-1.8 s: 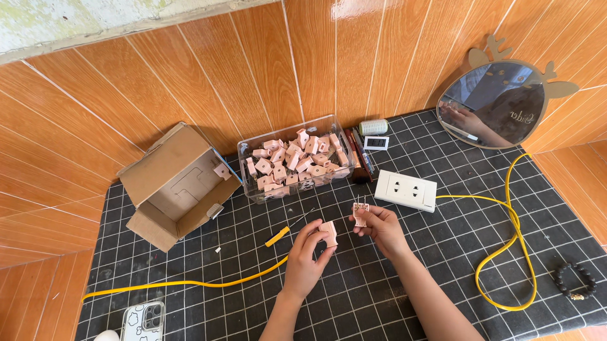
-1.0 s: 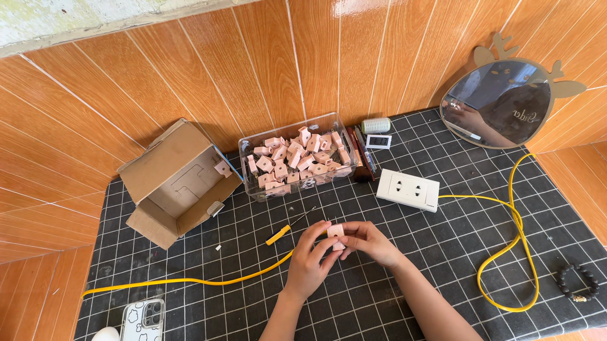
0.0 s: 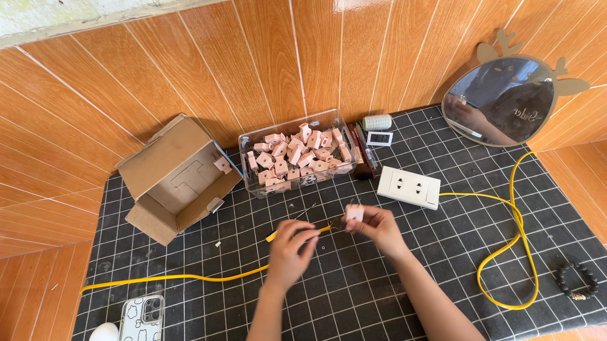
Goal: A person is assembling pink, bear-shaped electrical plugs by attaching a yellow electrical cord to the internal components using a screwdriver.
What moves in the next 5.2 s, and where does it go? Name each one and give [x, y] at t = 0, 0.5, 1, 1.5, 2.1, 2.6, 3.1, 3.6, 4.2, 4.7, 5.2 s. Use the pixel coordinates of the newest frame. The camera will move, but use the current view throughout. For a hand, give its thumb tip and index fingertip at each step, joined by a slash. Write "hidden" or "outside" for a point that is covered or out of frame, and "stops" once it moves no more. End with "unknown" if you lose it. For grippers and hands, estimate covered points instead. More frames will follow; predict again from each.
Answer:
pink plug cover half: [355, 214] [365, 205] [357, 208] [346, 222] [334, 233] [321, 231] [309, 224] [312, 225] [324, 230] [328, 228] [330, 230]
pink plug half with prongs: [354, 216] [366, 206] [357, 210] [344, 224] [333, 234] [321, 232] [308, 225] [311, 226] [324, 231] [328, 229] [330, 231]
left hand: [319, 238]/[319, 232] [324, 252]/[325, 246] [324, 250]/[323, 247] [306, 231]/[306, 227] [323, 236]/[319, 226] [317, 235]/[309, 223] [304, 226]/[299, 220] [307, 227]/[303, 220] [324, 233]/[317, 225] [329, 235]/[322, 229] [329, 235]/[323, 229]
right hand: [349, 224]/[345, 212] [361, 208]/[358, 202] [352, 216]/[351, 208] [343, 231]/[337, 220] [335, 241]/[334, 223] [344, 228]/[341, 214] [337, 229]/[328, 217] [336, 229]/[334, 222] [340, 232]/[337, 228] [336, 233]/[335, 229] [334, 233]/[338, 218]

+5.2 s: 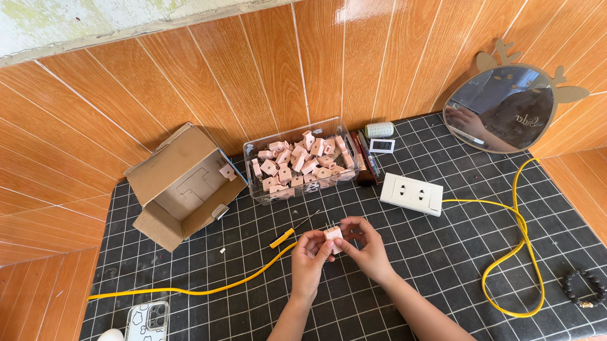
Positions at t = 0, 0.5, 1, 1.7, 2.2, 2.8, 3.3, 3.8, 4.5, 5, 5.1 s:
pink plug cover half: [333, 237] [332, 236] [333, 237] [353, 218] [362, 211] stops
pink plug half with prongs: [333, 238] [332, 237] [333, 237] [353, 219] [363, 212] stops
yellow-handled screwdriver: [288, 233] [288, 233] [288, 233] [294, 228] [306, 205] [322, 200] [326, 197] [334, 210] [337, 224] [336, 227] [337, 230]
left hand: [332, 242]/[325, 236] [332, 242]/[326, 235] [332, 243]/[326, 237] [288, 240]/[283, 228] [299, 236]/[299, 222] [325, 246]/[322, 237] [326, 244]/[326, 237] [326, 245]/[328, 236] [323, 243]/[321, 230] [328, 243]/[327, 233] [323, 242]/[322, 231]
right hand: [337, 240]/[340, 225] [335, 246]/[328, 235] [335, 245]/[329, 238] [353, 224]/[348, 217] [360, 219]/[358, 212] stops

